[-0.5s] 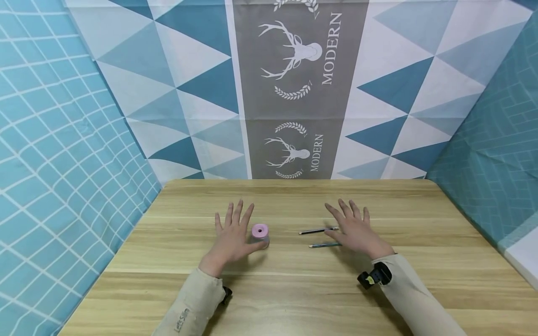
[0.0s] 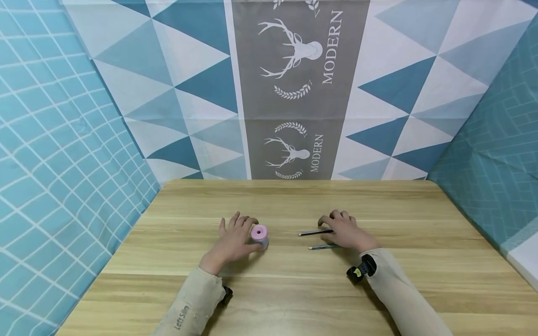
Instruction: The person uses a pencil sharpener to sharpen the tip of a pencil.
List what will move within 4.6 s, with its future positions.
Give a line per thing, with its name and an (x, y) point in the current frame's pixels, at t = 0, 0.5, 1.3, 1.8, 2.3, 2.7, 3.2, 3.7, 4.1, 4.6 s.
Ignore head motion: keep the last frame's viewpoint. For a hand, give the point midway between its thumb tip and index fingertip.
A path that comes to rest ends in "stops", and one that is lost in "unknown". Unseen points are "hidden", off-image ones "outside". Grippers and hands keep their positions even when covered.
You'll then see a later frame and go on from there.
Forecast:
lavender pencil sharpener with pink top: (260, 237) (260, 237) (261, 231) (269, 239) (274, 242) (275, 242) (277, 247) stops
black pencil: (320, 231) (323, 233) (326, 213) (314, 229) (308, 236) (307, 236) (305, 243) (306, 244) (306, 247) (306, 252)
left hand: (255, 237) (256, 241) (257, 233) (267, 238) (273, 241) (275, 236) (280, 243) (283, 242) (283, 245) (283, 247)
right hand: (316, 233) (320, 236) (326, 217) (314, 231) (308, 240) (306, 242) (303, 249) (299, 249) (300, 251) (300, 256)

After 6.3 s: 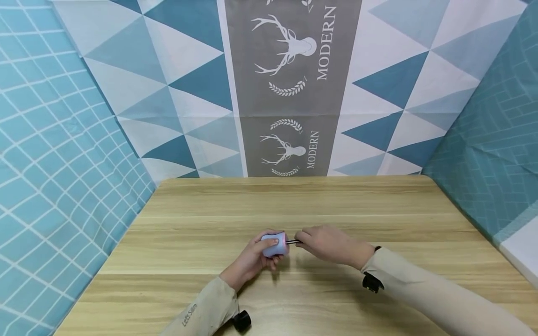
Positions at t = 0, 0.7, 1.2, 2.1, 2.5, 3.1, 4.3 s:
black pencil: (300, 241) (300, 246) (303, 248) (300, 245) (304, 251) (301, 242) (302, 250)

